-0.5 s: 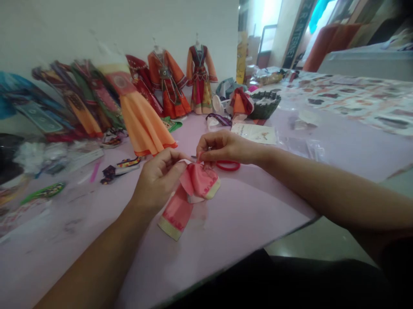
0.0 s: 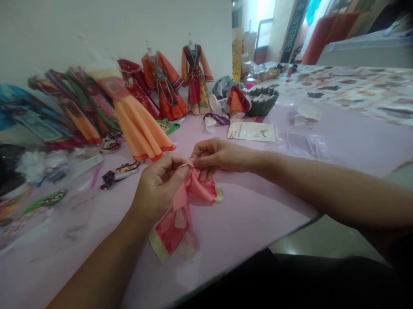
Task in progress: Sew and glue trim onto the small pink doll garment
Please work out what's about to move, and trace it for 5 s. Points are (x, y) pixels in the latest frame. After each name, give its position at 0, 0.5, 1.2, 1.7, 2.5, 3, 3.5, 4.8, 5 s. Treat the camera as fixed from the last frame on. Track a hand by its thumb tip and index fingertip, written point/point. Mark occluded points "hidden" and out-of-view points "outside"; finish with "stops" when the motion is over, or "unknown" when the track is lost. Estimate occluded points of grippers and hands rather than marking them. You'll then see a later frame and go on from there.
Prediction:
left hand: (190, 168)/(190, 169) (190, 171)/(194, 173) (189, 169)/(190, 169) (186, 166)/(182, 167) (188, 166)/(186, 168) (190, 167)/(188, 169) (185, 164)/(182, 166) (185, 164)/(180, 165) (180, 163)/(177, 165)
right hand: (192, 167)/(195, 165) (191, 163)/(197, 163) (193, 168)/(194, 166) (193, 162)/(196, 161) (191, 167)/(196, 166) (190, 168)/(194, 166) (193, 166)/(190, 166) (192, 157)/(192, 157) (193, 157)/(194, 157)

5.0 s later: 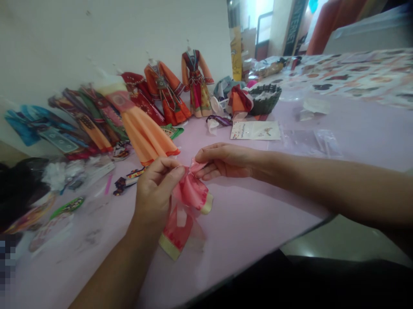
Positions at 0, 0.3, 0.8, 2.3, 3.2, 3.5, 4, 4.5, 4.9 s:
right hand: (197, 160)/(197, 161) (196, 160)/(197, 160) (195, 161)/(198, 162) (191, 166)/(196, 167) (189, 168)/(194, 168) stops

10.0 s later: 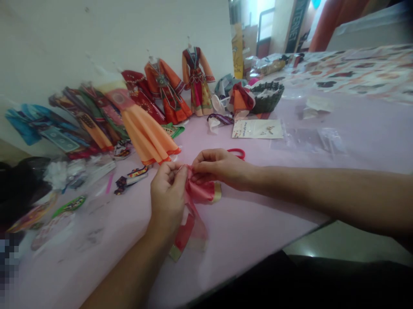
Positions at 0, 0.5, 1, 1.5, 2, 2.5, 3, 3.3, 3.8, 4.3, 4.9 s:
left hand: (189, 167)/(186, 170) (189, 167)/(186, 170) (189, 167)/(186, 168) (189, 168)/(186, 169) (195, 164)/(187, 166) (193, 165)/(187, 168) (197, 164)/(186, 164) (195, 164)/(186, 165) (195, 162)/(188, 168) (196, 164)/(192, 170) (197, 170)/(194, 169)
right hand: (192, 168)/(196, 168) (192, 169)/(195, 168) (193, 169)/(196, 168) (191, 170)/(195, 168) (196, 165)/(201, 166) (199, 165)/(204, 166) (198, 163)/(204, 164) (199, 163)/(204, 164) (197, 162)/(203, 163) (195, 164)/(200, 165) (195, 159)/(201, 162)

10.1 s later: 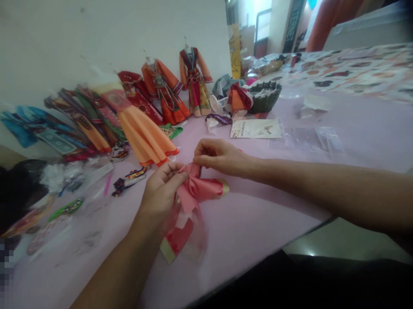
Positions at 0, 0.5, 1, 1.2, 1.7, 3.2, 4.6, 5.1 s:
small pink doll garment: (189, 199) (182, 203) (181, 201) (181, 201) (183, 203) (191, 203) (189, 205) (188, 205)
left hand: (195, 172)/(184, 170) (185, 169)/(175, 167) (184, 168)/(173, 166) (184, 167)/(174, 166) (184, 166)/(174, 167) (197, 171)/(190, 173) (192, 169)/(188, 176) (192, 169)/(184, 180)
right hand: (194, 161)/(199, 162) (191, 177)/(197, 173) (191, 179)/(200, 174) (183, 172)/(199, 172) (184, 178)/(197, 174) (195, 165)/(198, 168) (200, 175)/(199, 174) (196, 166)/(199, 167)

